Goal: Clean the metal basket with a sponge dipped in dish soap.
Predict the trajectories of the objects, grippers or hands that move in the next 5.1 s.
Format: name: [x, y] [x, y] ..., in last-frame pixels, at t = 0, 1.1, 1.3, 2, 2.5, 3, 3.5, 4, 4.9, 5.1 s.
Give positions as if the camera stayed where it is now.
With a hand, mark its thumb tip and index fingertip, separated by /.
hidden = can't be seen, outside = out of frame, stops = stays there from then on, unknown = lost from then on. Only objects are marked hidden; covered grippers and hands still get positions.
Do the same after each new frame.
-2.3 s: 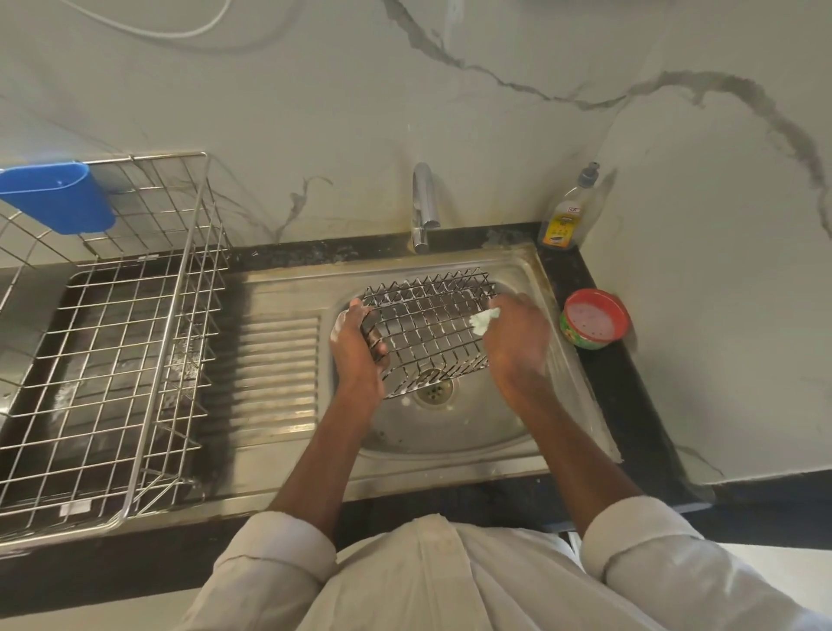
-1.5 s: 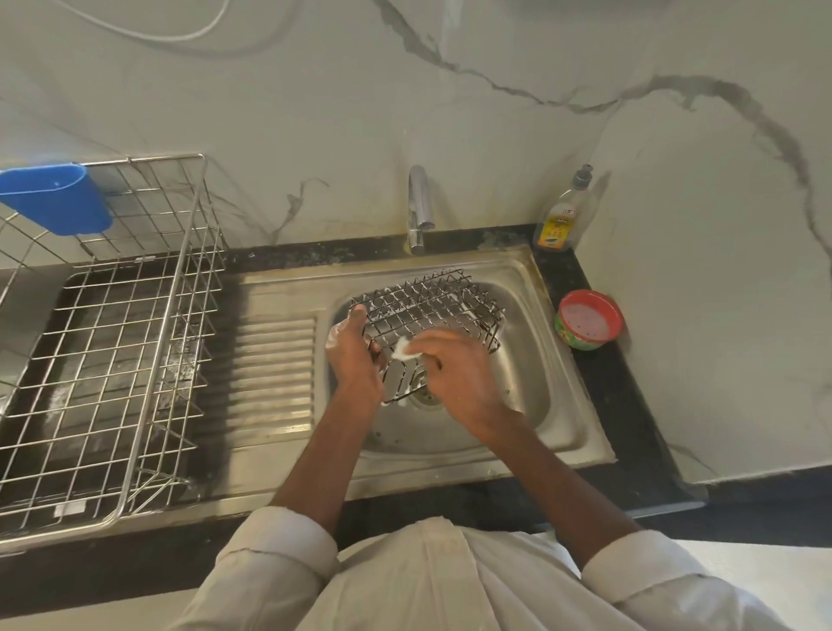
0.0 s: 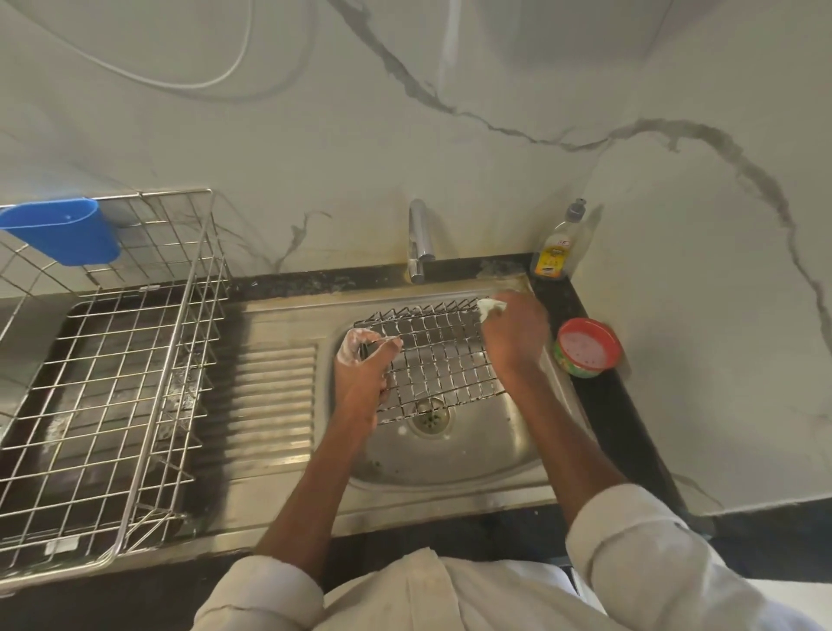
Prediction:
black wire metal basket: [435, 356] [431, 349] [446, 337] [433, 359] [442, 395] [455, 386] [447, 380] [434, 415] [457, 354] [468, 360]
pale green sponge: [490, 308] [480, 297] [451, 326] [477, 332] [452, 359] [505, 361] [453, 350] [453, 360] [377, 432] [373, 353]
left hand: [399, 342]/[381, 343] [345, 375]/[341, 370] [388, 321]/[382, 316] [416, 331]/[402, 354] [433, 340]/[419, 368] [422, 361]/[409, 365] [397, 369]/[394, 368] [367, 351]/[391, 364] [358, 346]/[394, 370] [349, 355]/[399, 375]
right hand: [501, 314]/[495, 296] [478, 300]/[477, 290] [446, 324]/[444, 316] [491, 336]/[476, 315] [454, 362]/[449, 346] [511, 376]/[501, 370] [457, 345]/[449, 351] [450, 354]/[448, 366] [383, 410]/[378, 400] [385, 360]/[381, 358]

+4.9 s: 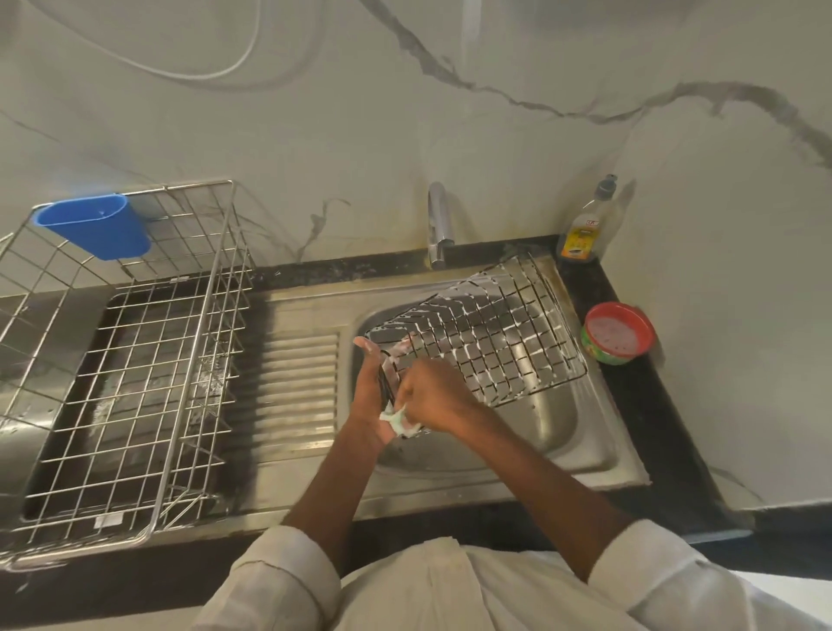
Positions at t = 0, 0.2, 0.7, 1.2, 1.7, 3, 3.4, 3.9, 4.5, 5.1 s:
black wire metal basket: [478, 341] [490, 347] [498, 338] [472, 322] [474, 334] [488, 326] [485, 335] [459, 326] [474, 342] [475, 337]
pale green sponge: [398, 419] [392, 341] [401, 331] [414, 365] [416, 390] [395, 340] [419, 386] [412, 408] [444, 392] [418, 381]
left hand: [378, 334]/[415, 357] [368, 343]/[420, 363] [374, 338]/[432, 358] [365, 322]/[404, 328] [373, 319]/[391, 321] [365, 327]/[417, 336] [395, 318]/[407, 318] [394, 320]/[375, 312] [407, 326]/[387, 318] [401, 319]/[386, 312]
right hand: [404, 397]/[398, 387] [405, 348]/[400, 346] [410, 336]/[405, 326] [418, 379]/[415, 362] [426, 391]/[416, 376] [410, 343]/[406, 331] [426, 391]/[415, 383] [418, 412]/[404, 404] [444, 395]/[445, 391] [429, 382]/[410, 377]

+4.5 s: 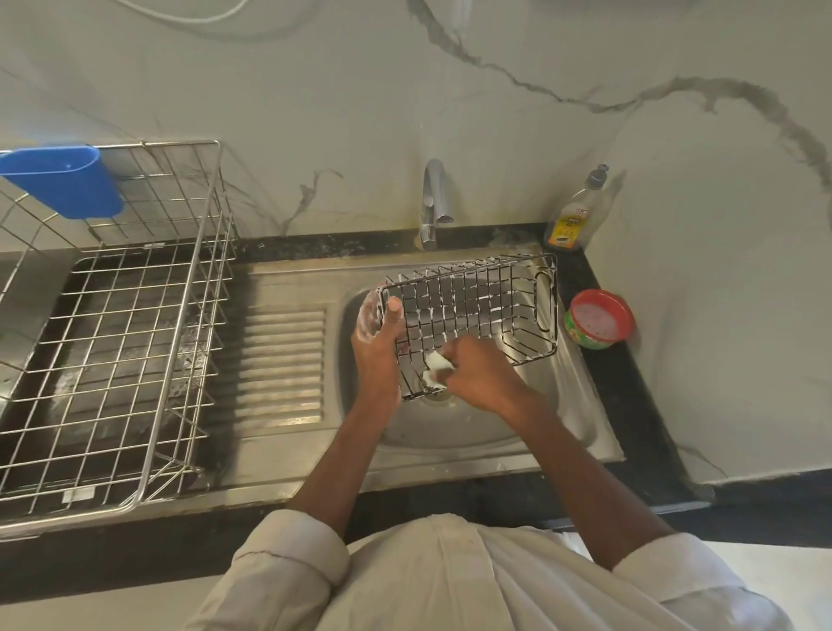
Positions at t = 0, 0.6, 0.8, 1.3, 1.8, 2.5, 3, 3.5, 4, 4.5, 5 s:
black wire metal basket: [471, 319] [472, 314] [466, 316] [471, 317] [460, 308] [462, 306] [450, 311] [460, 322] [464, 322] [465, 324] [474, 325]
pale green sponge: [437, 368] [412, 357] [446, 370] [462, 340] [449, 342] [441, 333] [502, 335] [541, 267] [511, 285] [499, 337] [527, 277]
left hand: [407, 300]/[383, 293] [402, 292]/[382, 287] [401, 293]/[378, 281] [412, 295]/[384, 281] [404, 283]/[376, 272] [415, 282]/[381, 267] [405, 280]/[374, 267] [419, 276]/[385, 268] [412, 270]/[387, 272] [410, 274]/[389, 276] [401, 287]/[408, 310]
right hand: [438, 371]/[438, 368] [422, 359]/[403, 353] [462, 368]/[441, 365] [476, 339]/[461, 334] [460, 348]/[443, 341] [464, 332]/[452, 325] [523, 345]/[513, 341] [548, 307]/[538, 299] [535, 296]/[531, 296] [523, 337]/[517, 336] [514, 281]/[517, 274]

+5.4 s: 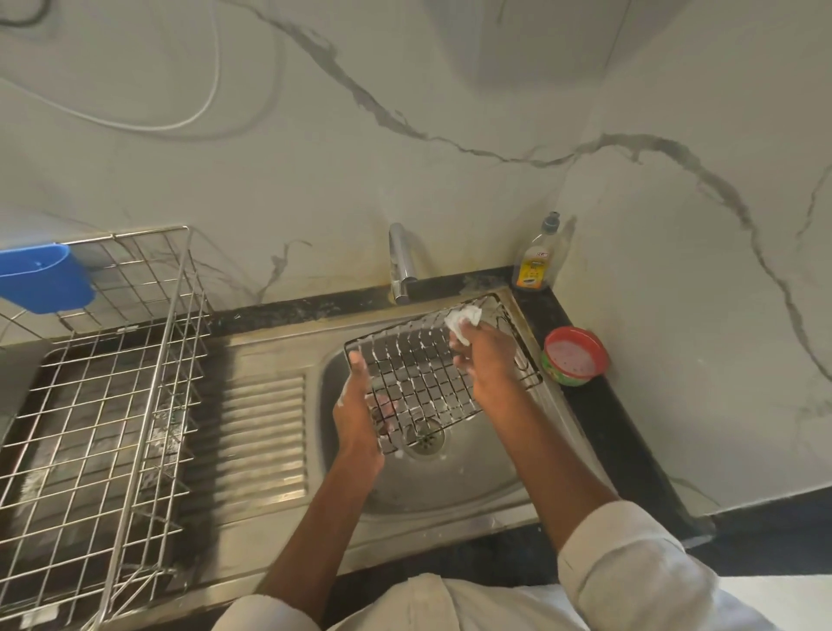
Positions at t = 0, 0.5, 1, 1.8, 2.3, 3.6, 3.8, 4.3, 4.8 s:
black wire metal basket: [439, 371] [443, 381] [445, 371] [450, 378] [457, 378] [449, 371] stops
pale green sponge: [463, 321] [440, 351] [412, 343] [391, 352] [438, 353] [474, 326] [424, 375] [387, 419] [394, 417]
left hand: [360, 355]/[375, 367] [369, 355]/[378, 364] [368, 349]/[377, 357] [368, 350]/[386, 355] [378, 347]/[384, 349] [373, 345]/[380, 350] [373, 344]/[384, 350] [361, 345]/[373, 349] [366, 349]/[371, 354]
right hand: [457, 332]/[458, 333] [438, 357]/[429, 355] [415, 352]/[410, 348] [394, 360]/[397, 359] [452, 360]/[456, 348] [479, 340]/[479, 325] [431, 389]/[427, 374] [392, 408]/[379, 400] [400, 417]/[395, 403]

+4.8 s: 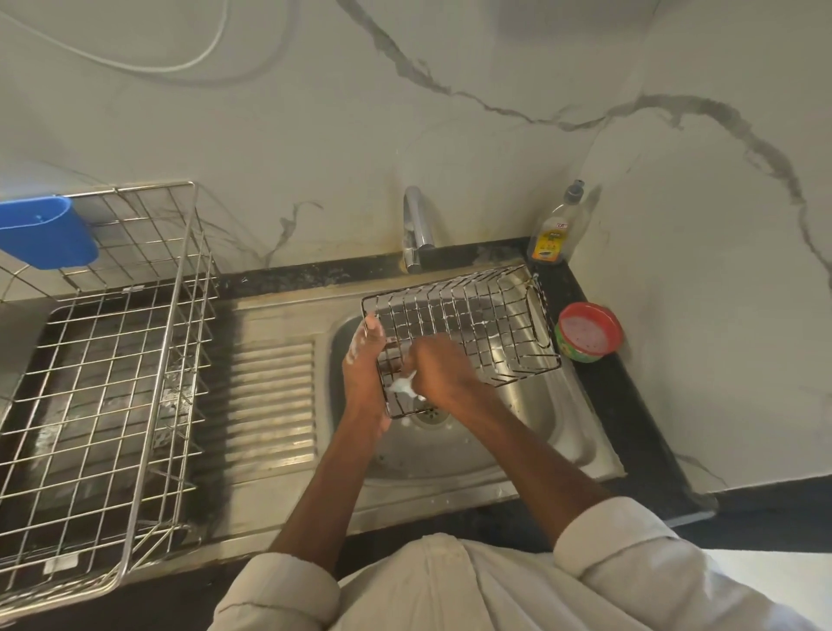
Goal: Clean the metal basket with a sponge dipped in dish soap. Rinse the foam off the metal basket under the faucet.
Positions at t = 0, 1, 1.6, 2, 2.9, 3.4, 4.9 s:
pale green sponge: [406, 386] [492, 315] [435, 335] [394, 344] [461, 327] [498, 318] [586, 315]
left hand: [381, 317]/[384, 323] [386, 317]/[369, 315] [378, 320]/[373, 321] [394, 320]/[401, 326] [371, 325]/[377, 325] [425, 301]/[389, 300] [426, 269]/[418, 270]
right hand: [412, 387]/[407, 373] [502, 328]/[503, 316] [454, 333]/[446, 318] [385, 353]/[379, 344] [383, 377]/[378, 374] [524, 333]/[512, 312] [487, 317]/[471, 299]

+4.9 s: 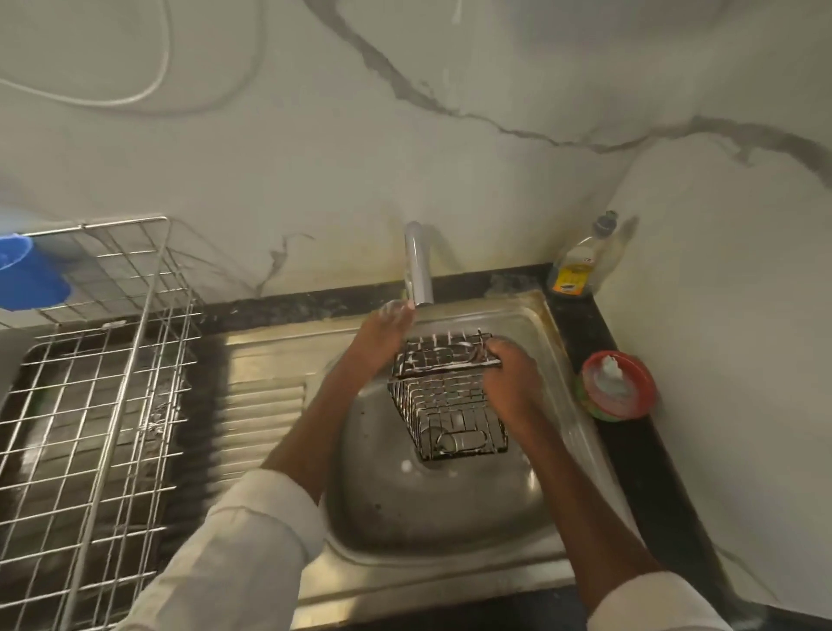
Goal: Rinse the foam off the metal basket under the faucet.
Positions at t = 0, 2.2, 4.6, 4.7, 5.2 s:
black wire metal basket: [447, 394] [495, 413] [363, 400] [365, 399] [397, 408]
right hand: [496, 374]/[478, 350] [517, 411]/[555, 384] [433, 317]/[434, 322] [431, 315]/[433, 322] [412, 338]/[417, 338]

